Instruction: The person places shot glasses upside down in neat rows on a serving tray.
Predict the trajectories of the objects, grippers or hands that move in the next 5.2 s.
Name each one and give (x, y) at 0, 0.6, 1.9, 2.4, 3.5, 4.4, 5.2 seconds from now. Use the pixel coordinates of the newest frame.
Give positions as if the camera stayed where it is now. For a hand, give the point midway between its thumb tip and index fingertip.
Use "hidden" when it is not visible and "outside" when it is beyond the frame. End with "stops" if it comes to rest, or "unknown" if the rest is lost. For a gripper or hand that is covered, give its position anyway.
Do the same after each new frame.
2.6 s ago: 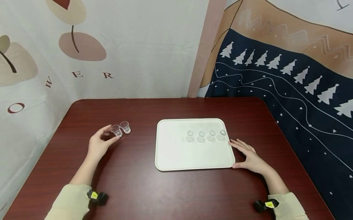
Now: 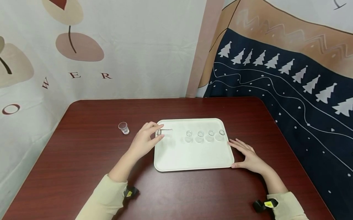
clear shot glass: (164, 133) (174, 136) (177, 137) stops
clear shot glass: (124, 128) (124, 128) (124, 128) (124, 128) (124, 129) (123, 129) (150, 131)
left hand: (159, 131) (171, 132) (156, 130) (114, 125) (120, 131) (118, 132) (143, 131)

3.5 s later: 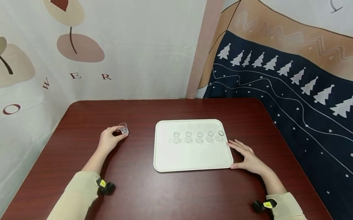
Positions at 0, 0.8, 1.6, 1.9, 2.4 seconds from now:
clear shot glass: (124, 129) (123, 129) (150, 132) (160, 135) (165, 138)
left hand: (120, 131) (117, 132) (143, 132) (154, 133) (162, 134)

